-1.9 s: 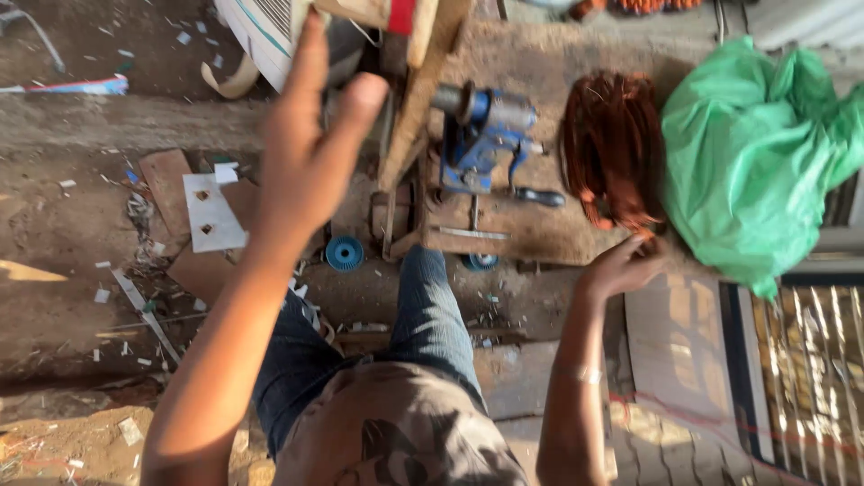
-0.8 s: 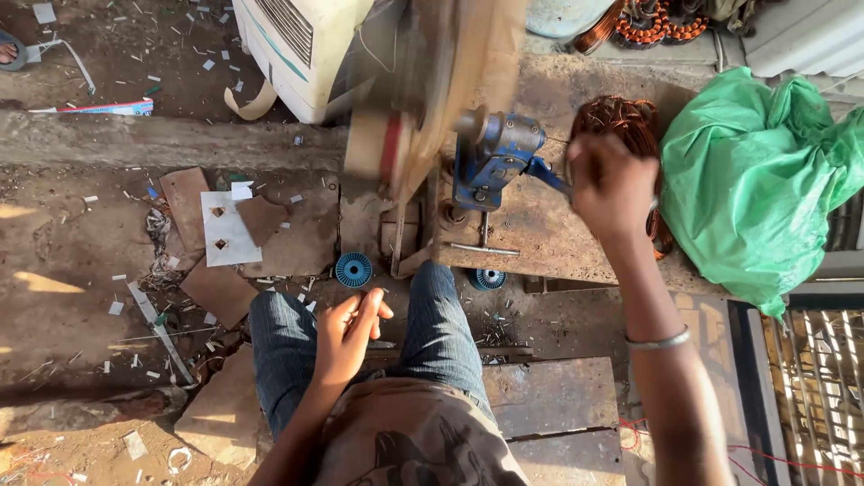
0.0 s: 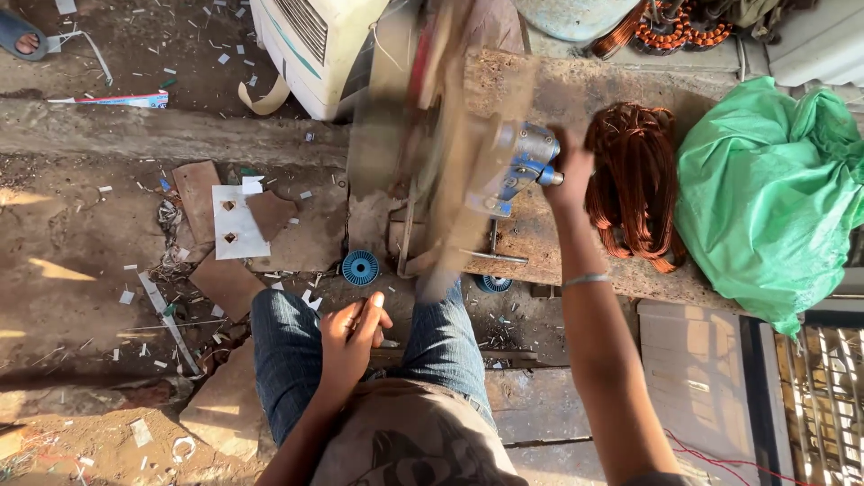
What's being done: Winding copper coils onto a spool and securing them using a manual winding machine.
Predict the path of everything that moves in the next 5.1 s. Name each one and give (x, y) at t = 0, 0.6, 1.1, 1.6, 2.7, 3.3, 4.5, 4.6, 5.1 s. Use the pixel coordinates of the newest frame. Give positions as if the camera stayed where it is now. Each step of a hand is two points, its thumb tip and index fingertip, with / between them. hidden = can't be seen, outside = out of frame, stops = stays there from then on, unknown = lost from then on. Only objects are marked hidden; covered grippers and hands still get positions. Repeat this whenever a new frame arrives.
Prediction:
blue crank handle with black grip: (558, 159) (578, 214) (570, 120) (552, 233) (575, 224) (554, 169) (544, 232) (569, 231) (565, 142)
wooden winding frame with spools: (439, 132) (430, 117) (434, 122) (428, 125) (433, 118) (425, 124) (437, 119) (432, 123) (429, 137)
copper wire coil: hidden hidden (412, 95) (417, 108) (408, 105) (412, 106) (407, 107) (408, 110) (407, 124)
right hand: (554, 141)/(553, 128) (606, 226)/(593, 208) (579, 116)/(571, 98) (567, 246)/(555, 225) (598, 235)/(585, 220) (545, 170)/(544, 164) (562, 241)/(554, 226) (588, 236)/(583, 222) (563, 131)/(564, 122)

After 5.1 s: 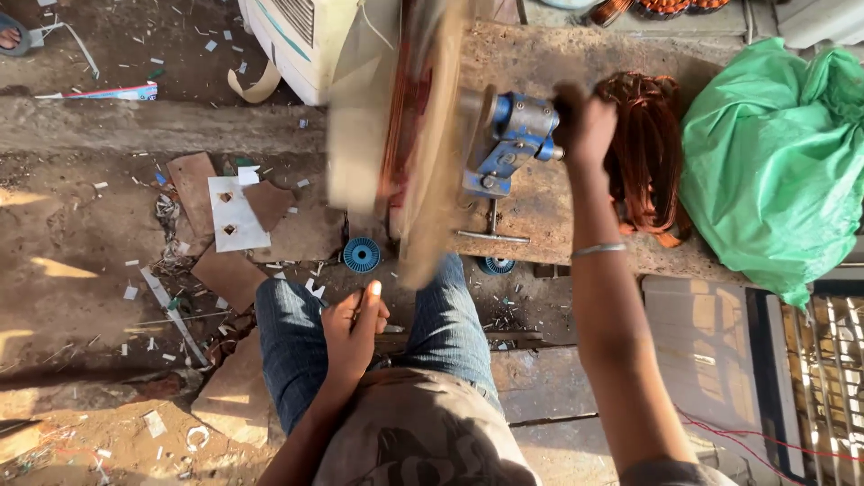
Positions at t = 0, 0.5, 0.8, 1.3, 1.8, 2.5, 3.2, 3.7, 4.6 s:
blue crank handle with black grip: (563, 116) (587, 186) (586, 81) (556, 216) (562, 110) (592, 101) (582, 180) (550, 153) (544, 156)
wooden winding frame with spools: (421, 116) (429, 99) (426, 99) (419, 96) (430, 95) stops
copper wire coil: (398, 103) (397, 79) (402, 80) (406, 88) (399, 81) (405, 76) (400, 81) (406, 69) (403, 81)
right hand: (560, 103)/(561, 93) (611, 189)/(602, 180) (604, 77)/(593, 62) (577, 224)/(565, 202) (572, 94)/(567, 78) (638, 92)/(635, 67) (616, 178)/(611, 174) (546, 153)/(541, 147) (538, 160)/(541, 152)

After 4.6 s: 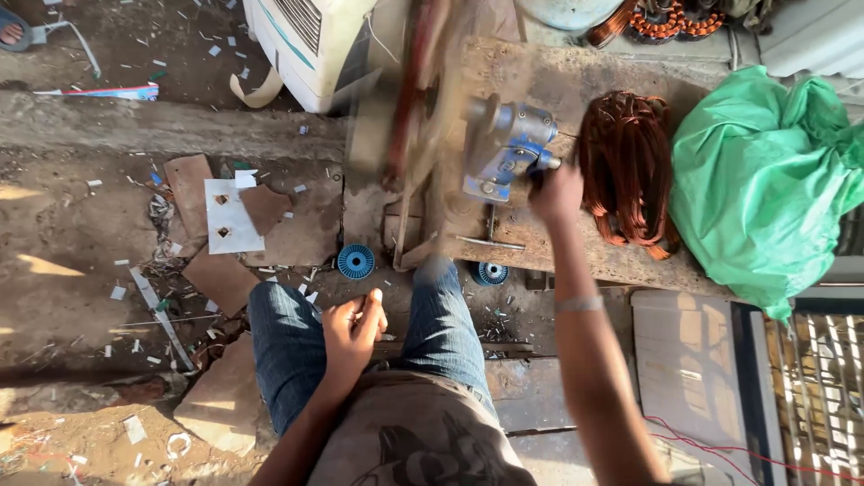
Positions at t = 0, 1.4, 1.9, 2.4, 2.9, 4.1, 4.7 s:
blue crank handle with black grip: (543, 170) (604, 106) (542, 179) (558, 198) stops
wooden winding frame with spools: (432, 108) (447, 94) (445, 85) (449, 85) (450, 122) hidden (457, 115)
copper wire coil: (409, 94) (416, 84) (411, 95) (415, 71) (417, 112) hidden (416, 92)
left hand: (380, 296)/(384, 319) (380, 283)/(375, 291) (372, 247)/(365, 284) (382, 219)/(376, 258) (367, 211)/(378, 210) (381, 56)/(399, 24) (396, 67)/(400, 65)
right hand: (537, 174)/(540, 166) (628, 110)/(632, 80) (540, 172)/(539, 167) (521, 195)/(532, 176) (505, 124)/(503, 134) (434, 46)/(429, 27) (416, 55)/(425, 56)

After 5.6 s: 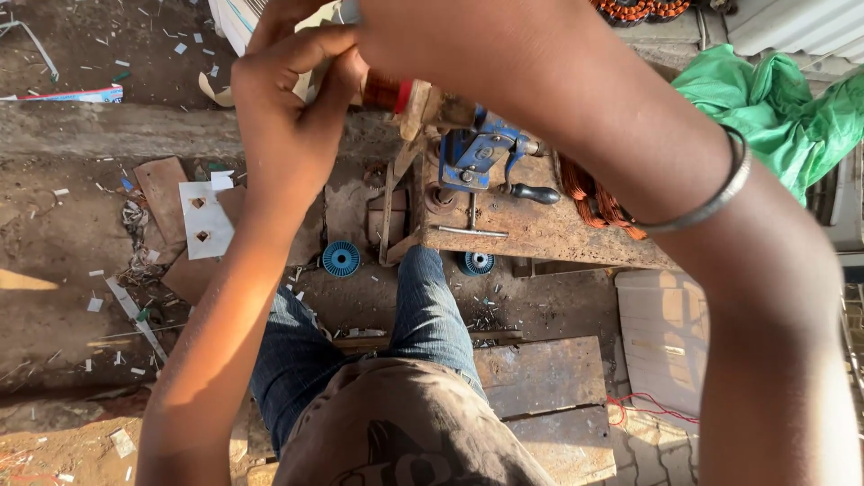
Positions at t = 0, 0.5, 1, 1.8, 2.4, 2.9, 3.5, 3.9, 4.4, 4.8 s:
wooden winding frame with spools: (425, 108) (425, 108) (425, 108) (425, 108) (425, 108) (425, 108) (428, 97) (429, 71) stops
copper wire coil: (381, 92) (381, 92) (381, 92) (381, 92) (381, 92) (381, 92) (384, 94) (374, 78) (345, 65) (284, 103)
left hand: (357, 63)/(368, 54) (350, 63)/(363, 41) (407, 134)/(398, 136) (410, 36)/(361, 81) (356, 219)/(364, 224) (351, 155)/(354, 164) (338, 9)/(361, 53) (396, 20)/(394, 36) outside/(350, 19) outside/(213, 63)

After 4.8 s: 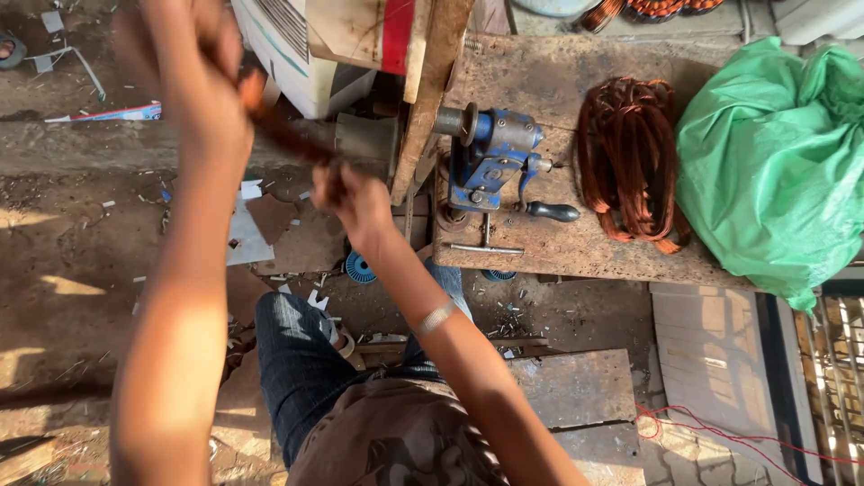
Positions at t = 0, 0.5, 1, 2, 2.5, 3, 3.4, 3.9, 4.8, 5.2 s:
blue crank handle with black grip: (545, 209) (545, 209) (545, 209) (545, 209) (545, 209) (545, 209) (545, 209) (545, 209) (548, 189) (584, 143)
wooden winding frame with spools: (425, 70) (425, 70) (425, 70) (425, 70) (425, 70) (425, 70) (425, 70) (422, 82) (420, 115) (426, 117)
copper wire coil: (281, 124) (385, 287) (339, 238) (363, 340) (382, 289) (364, 267) (446, 279) (625, 154) hidden hidden
left hand: (173, 1)/(210, 87) (370, 224)/(374, 246) (372, 265)/(364, 258) (354, 256)/(371, 244) (364, 256)/(367, 255) (304, 239)/(287, 223) (275, 185)/(321, 151) (357, 73)/(351, 20) (371, 303)/(389, 310) (371, 299)/(387, 312)
right hand: (351, 166)/(351, 170) (408, 236)/(404, 248) (405, 254)/(381, 236) (381, 253)/(377, 244) (387, 252)/(387, 278) (406, 297)/(410, 282) (573, 295)/(565, 288) (539, 218)/(568, 191) (548, 202)/(555, 166) (652, 58)/(639, 98)

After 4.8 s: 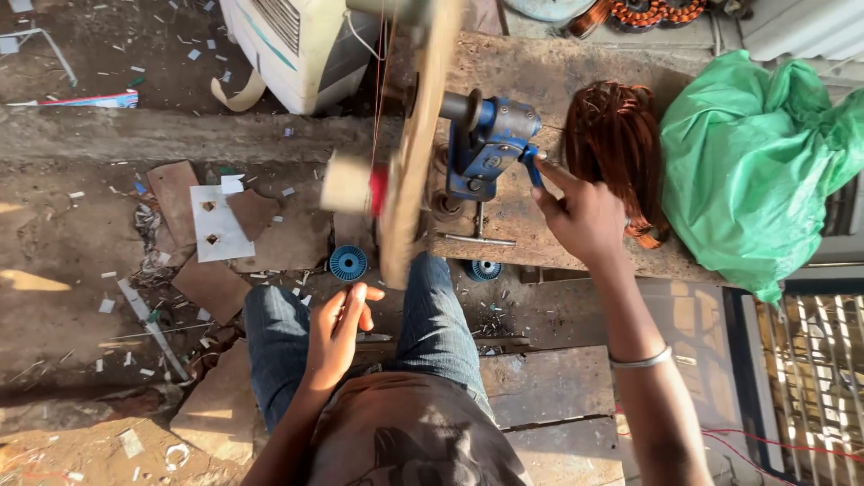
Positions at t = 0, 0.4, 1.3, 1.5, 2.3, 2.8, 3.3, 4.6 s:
blue crank handle with black grip: (539, 180) (573, 133) (522, 189) (535, 219) (539, 136) (553, 208) (545, 105) (520, 190)
copper wire coil: (379, 88) (383, 92) (379, 96) (377, 115) (380, 105) (376, 104) (376, 91) (374, 99)
left hand: (362, 292)/(380, 300) (363, 289)/(378, 302) (362, 293)/(371, 314) (362, 287)/(371, 314) (355, 291)/(365, 317) (360, 289)/(369, 319) (360, 295)/(368, 323) (356, 291)/(366, 313)
right hand: (536, 196)/(543, 162) (634, 61)/(621, 99) (523, 194)/(515, 188) (538, 232)/(537, 213) (536, 126)/(531, 118) (568, 214)/(559, 195) (553, 93)/(546, 84) (524, 203)/(523, 188)

